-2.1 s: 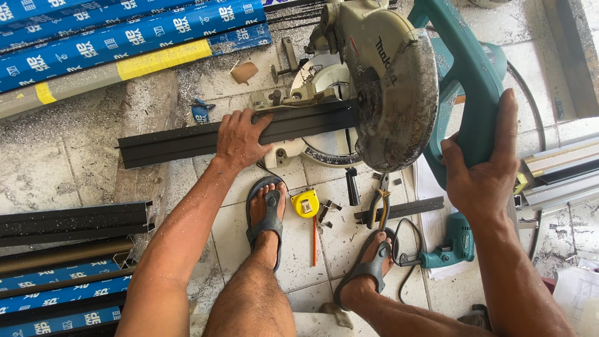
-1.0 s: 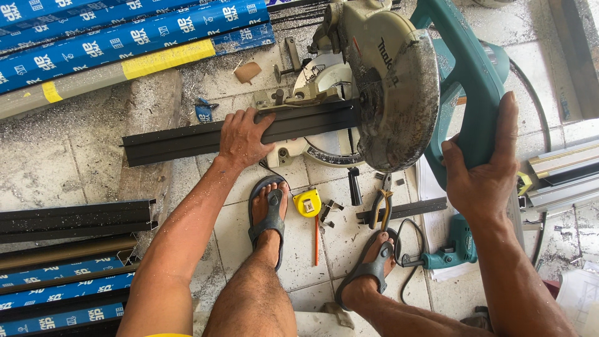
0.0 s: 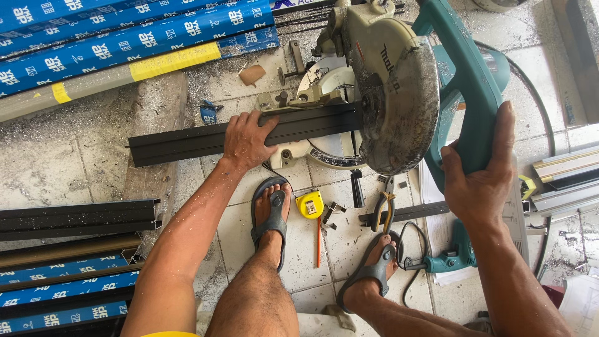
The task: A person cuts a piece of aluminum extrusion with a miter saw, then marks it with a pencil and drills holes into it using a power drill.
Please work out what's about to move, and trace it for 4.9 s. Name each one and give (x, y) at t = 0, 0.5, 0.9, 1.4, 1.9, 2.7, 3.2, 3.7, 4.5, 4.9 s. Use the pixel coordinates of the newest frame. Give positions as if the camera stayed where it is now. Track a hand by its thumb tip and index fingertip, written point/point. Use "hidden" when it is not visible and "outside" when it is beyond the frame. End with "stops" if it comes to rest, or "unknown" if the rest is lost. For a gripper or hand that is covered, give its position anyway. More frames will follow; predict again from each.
Makita miter saw: (406, 97) (405, 98) (405, 99) (404, 98) (403, 99) (403, 98) (417, 82) (411, 83) (403, 85) (403, 85)
long black aluminum extrusion: (246, 135) (246, 135) (246, 135) (246, 135) (246, 135) (245, 135) (243, 139) (210, 151) (223, 145) (232, 144)
short black extrusion offcut: (332, 215) (332, 215) (332, 215) (332, 215) (332, 215) (332, 215) (332, 215) (332, 215) (340, 181) (321, 142)
left hand: (276, 147)/(276, 118) (277, 147)/(277, 118) (277, 146)/(277, 118) (277, 146)/(277, 119) (276, 146)/(277, 120) (276, 147)/(276, 119) (269, 153)/(267, 121) (237, 170)/(234, 137) (304, 162)/(309, 122) (322, 161)/(319, 114)
right hand: (449, 151)/(512, 107) (447, 152)/(508, 110) (447, 153)/(507, 113) (446, 153)/(506, 113) (445, 154)/(505, 115) (445, 155)/(504, 115) (482, 94)/(564, 13) unknown

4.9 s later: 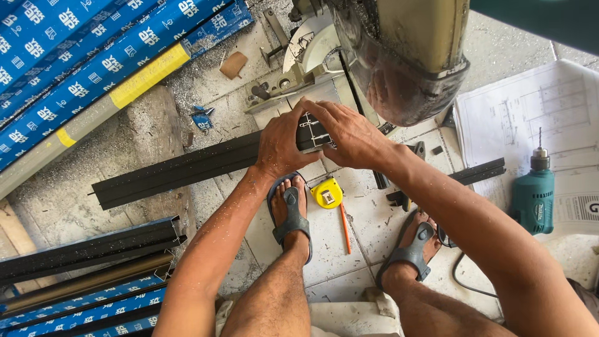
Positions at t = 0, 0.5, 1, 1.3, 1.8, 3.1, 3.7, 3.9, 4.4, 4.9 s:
long black aluminum extrusion: (215, 160) (218, 159) (219, 157) (230, 157) (237, 158) (190, 168) stops
teal power drill: (533, 198) (533, 198) (533, 198) (533, 198) (518, 208) (565, 256) (344, 130) (344, 129) (346, 133) (339, 138)
left hand: (322, 153)/(304, 100) (321, 147)/(306, 99) (325, 144)/(308, 101) (325, 142)/(313, 106) (325, 143)/(312, 110) (318, 145)/(304, 112) stops
right hand: (328, 146)/(304, 103) (328, 147)/(306, 102) (381, 152)/(391, 107) (456, 182)/(485, 161) (545, 218)/(544, 231) (479, 291)/(534, 205) (292, 174)/(318, 135) (296, 170)/(320, 126) (300, 174)/(320, 126) (295, 178)/(313, 132)

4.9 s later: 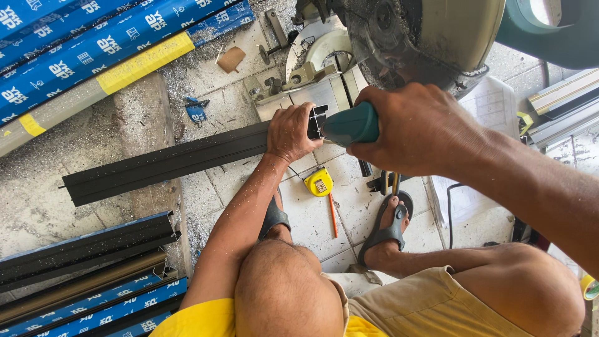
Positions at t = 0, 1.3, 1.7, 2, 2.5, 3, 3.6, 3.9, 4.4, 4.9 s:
teal power drill: (358, 124) (357, 124) (351, 127) (349, 128) stops
right hand: (350, 150)/(360, 114) (347, 148)/(360, 114) (344, 151)/(356, 122) (341, 150)/(353, 120) (343, 149)/(353, 119) (344, 150)/(351, 117) (348, 152)/(350, 120) stops

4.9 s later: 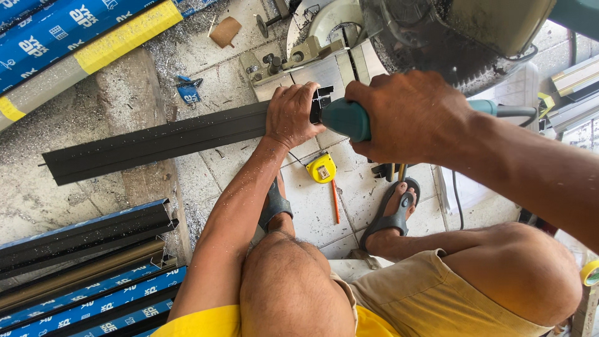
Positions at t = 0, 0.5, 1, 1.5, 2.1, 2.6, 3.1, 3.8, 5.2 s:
long black aluminum extrusion: (190, 136) (190, 132) (183, 134) (179, 135) (178, 134) (174, 131) (179, 133) (179, 131) (189, 127)
teal power drill: (354, 120) (355, 118) (374, 89) (365, 87) (351, 93) (348, 94) stops
right hand: (357, 143)/(355, 109) (359, 144)/(359, 110) (366, 121)/(373, 71) (360, 118)/(371, 69) (345, 122)/(355, 80) (343, 125)/(354, 77) (344, 124)/(355, 79) (346, 124)/(357, 86) (345, 125)/(359, 95)

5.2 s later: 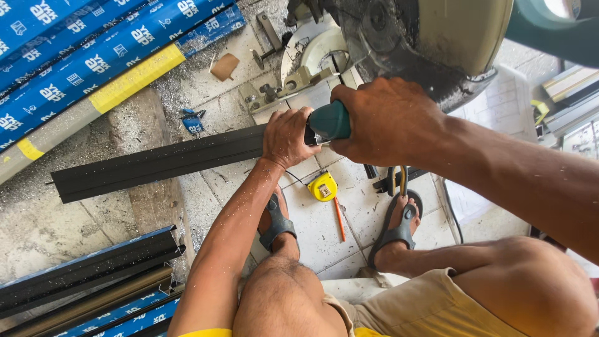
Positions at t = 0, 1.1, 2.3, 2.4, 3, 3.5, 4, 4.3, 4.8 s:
long black aluminum extrusion: (190, 156) (203, 158) (163, 167) (163, 167) (163, 172) (162, 176) (164, 175) (168, 173) (168, 173)
teal power drill: (333, 122) (394, 150) (337, 119) (335, 116) (307, 124) (335, 126) (352, 135) (345, 138) (325, 162)
short black extrusion offcut: (311, 133) (309, 198) (302, 197) stops
left hand: (318, 145)/(310, 110) (321, 209)/(315, 174) (270, 156)/(239, 131) stops
right hand: (334, 146)/(345, 117) (390, 182)/(394, 133) (330, 142)/(346, 106) (327, 139)/(344, 107) (300, 147)/(314, 110) (331, 156)/(347, 111) (342, 159)/(360, 122) (337, 161)/(354, 128) (325, 183)/(327, 146)

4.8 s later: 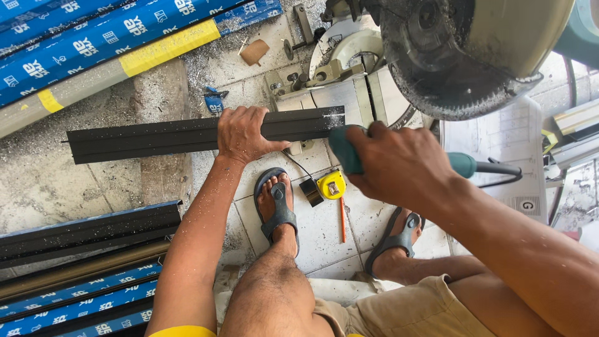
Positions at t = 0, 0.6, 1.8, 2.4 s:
long black aluminum extrusion: (207, 134) (247, 133) (242, 133) (245, 93)
teal power drill: (354, 150) (504, 179) (472, 223) (486, 230)
left hand: (292, 144)/(263, 116) (296, 143)/(271, 110) (230, 136)/(222, 130) (249, 159)/(249, 99)
right hand: (352, 170)/(358, 135) (506, 199)/(516, 166) (485, 237)/(483, 248) (472, 246)/(496, 254)

